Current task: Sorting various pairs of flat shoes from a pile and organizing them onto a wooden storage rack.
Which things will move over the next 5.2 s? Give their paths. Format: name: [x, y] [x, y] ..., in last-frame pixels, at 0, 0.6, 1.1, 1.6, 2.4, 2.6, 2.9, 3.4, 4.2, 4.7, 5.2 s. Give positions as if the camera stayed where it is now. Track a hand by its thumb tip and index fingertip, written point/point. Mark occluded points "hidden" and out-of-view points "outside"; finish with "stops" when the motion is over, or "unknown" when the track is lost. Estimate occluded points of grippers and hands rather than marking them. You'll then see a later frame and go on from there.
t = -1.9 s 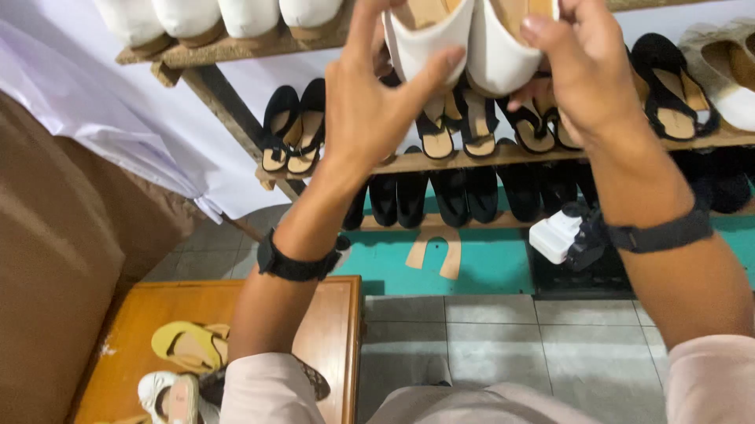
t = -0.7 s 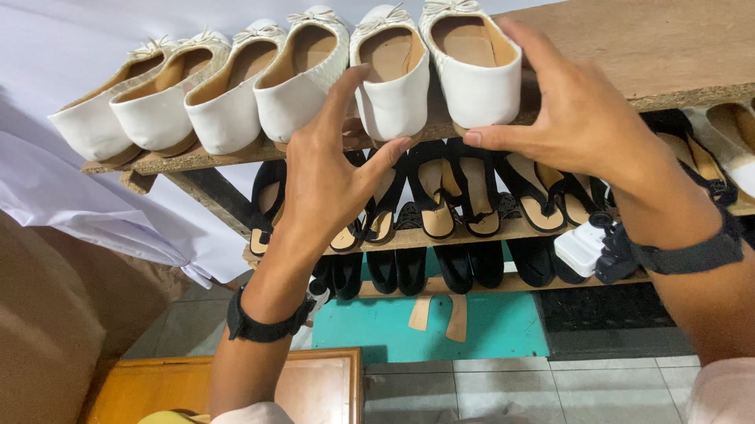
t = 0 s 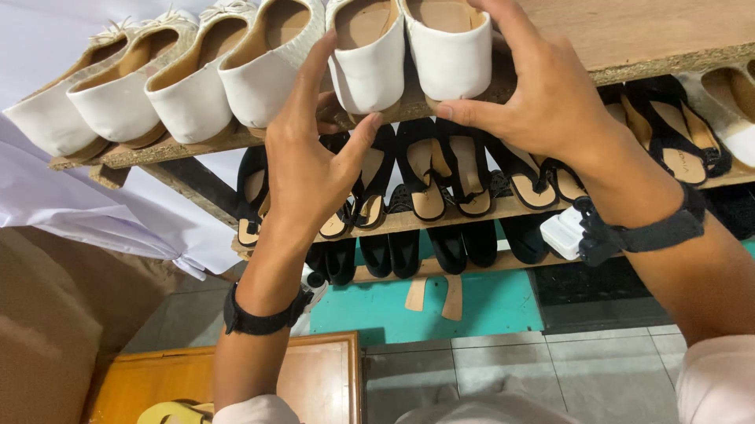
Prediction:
left hand: [377, 115]/[327, 31] [298, 222]/[269, 191] outside outside unknown
right hand: [439, 113]/[465, 2] [453, 178]/[488, 127] [286, 388]/[278, 378] outside unknown

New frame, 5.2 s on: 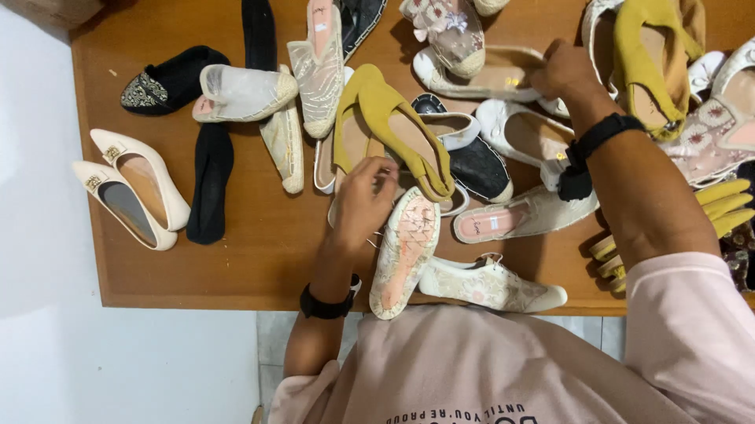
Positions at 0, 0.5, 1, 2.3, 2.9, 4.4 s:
white ballet flat with cream bow: [484, 73] [534, 116] [401, 125] [350, 147] [372, 142] [434, 144]
white quilted ballet flat with bow: hidden hidden hidden [579, 94] [453, 119] [389, 157]
left hand: [391, 174]/[393, 166] [426, 177]/[427, 169] [417, 163]/[406, 144] [354, 188]/[347, 166] [374, 191]/[369, 156] [393, 198]/[412, 182]
right hand: [530, 77]/[554, 52] [603, 110]/[607, 97] [465, 192]/[478, 168] [647, 138]/[649, 114] [465, 213]/[450, 167] [444, 227]/[432, 201]

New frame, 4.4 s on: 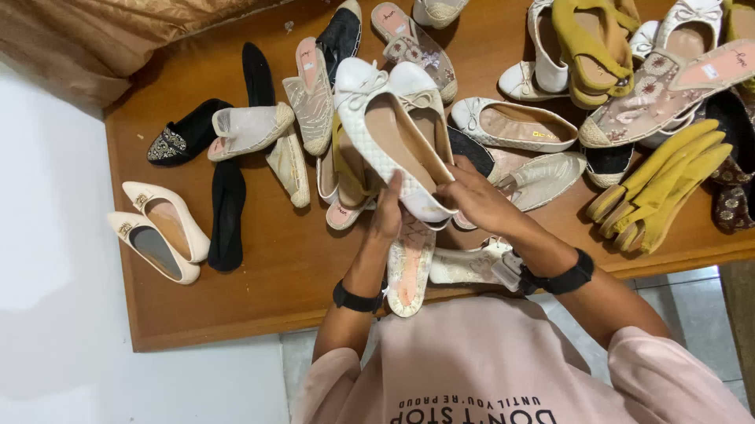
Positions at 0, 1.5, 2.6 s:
white ballet flat with cream bow: [425, 124] [515, 181] outside
white quilted ballet flat with bow: [387, 141] [447, 168] outside
left hand: [396, 176]/[412, 164] [450, 224]/[437, 172] outside
right hand: [444, 189]/[430, 171] [515, 233]/[551, 182] outside

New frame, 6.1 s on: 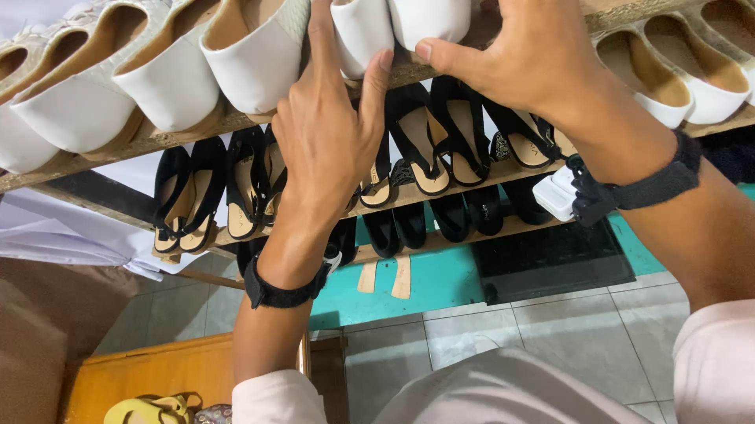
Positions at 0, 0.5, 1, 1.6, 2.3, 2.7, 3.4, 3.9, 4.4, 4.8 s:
white quilted ballet flat with bow: [361, 33] [350, 76] hidden hidden hidden hidden hidden hidden hidden hidden
left hand: [385, 54]/outside [369, 100]/[292, 42] [176, 367]/[163, 354] outside outside outside outside outside outside outside

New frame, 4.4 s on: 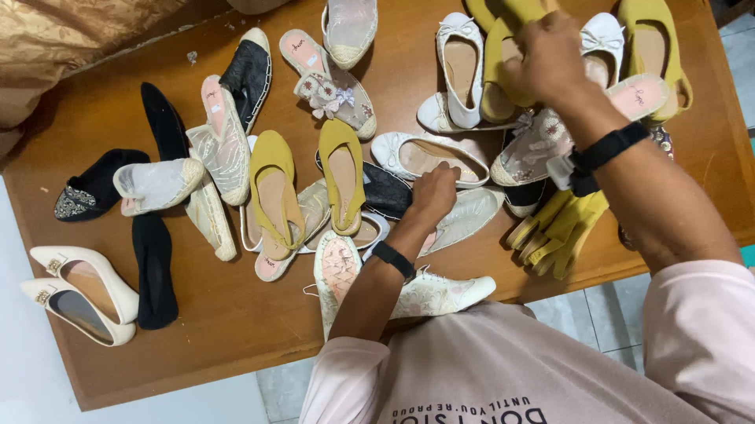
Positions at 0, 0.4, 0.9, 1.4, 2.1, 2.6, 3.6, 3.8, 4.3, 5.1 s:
white bow flat with gold insole logo: [431, 159] [436, 158] [421, 177] [408, 182] [392, 134] [450, 162] outside outside outside hidden
white bow flat with gold insole logo: [460, 68] [471, 58] [449, 125] [439, 154] [461, 92] [510, 110] outside outside outside outside
mustard yellow slingback flat: [503, 73] [516, 59] [516, 59] [516, 59] [516, 59] [516, 59] [516, 59] [516, 59] [516, 59] hidden
left hand: [449, 181]/[455, 178] [446, 184]/[455, 177] [419, 191]/[418, 196] [407, 202]/[379, 180] [390, 184]/[363, 156] [458, 246]/[423, 202] outside outside outside unknown
right hand: [510, 62]/[523, 43] [473, 116]/[480, 102] [476, 157]/[484, 150] [453, 192]/[472, 161] [481, 170]/[497, 138] [531, 237]/[570, 202] outside outside outside unknown

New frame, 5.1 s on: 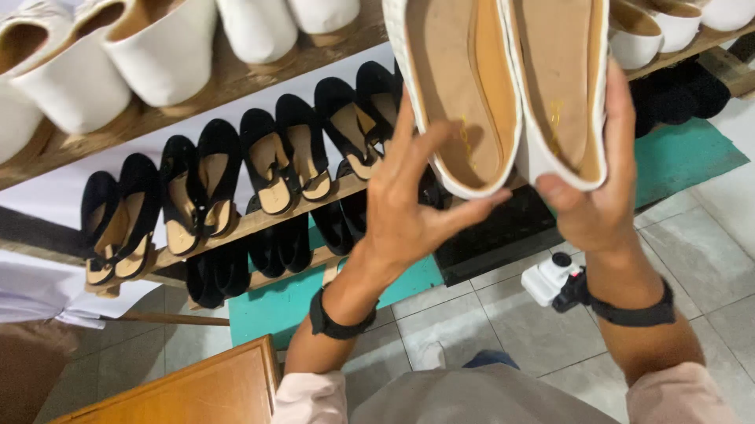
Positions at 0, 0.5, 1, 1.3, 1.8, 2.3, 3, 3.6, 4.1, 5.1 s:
white bow flat with gold insole logo: [458, 82] [524, 5] outside outside outside outside outside hidden hidden hidden
white bow flat with gold insole logo: [562, 80] [611, 0] outside outside outside outside outside hidden hidden hidden
left hand: [503, 196]/[459, 124] [547, 26]/outside [510, 50]/outside [512, 59]/outside [530, 44]/outside [537, 30]/outside [513, 35]/outside [309, 276]/[302, 267] outside unknown
right hand: [547, 176]/[606, 58] [623, 12]/outside [555, 47]/outside [544, 50]/outside [552, 21]/outside [538, 31]/outside [552, 36]/outside [480, 216]/[473, 194] outside outside

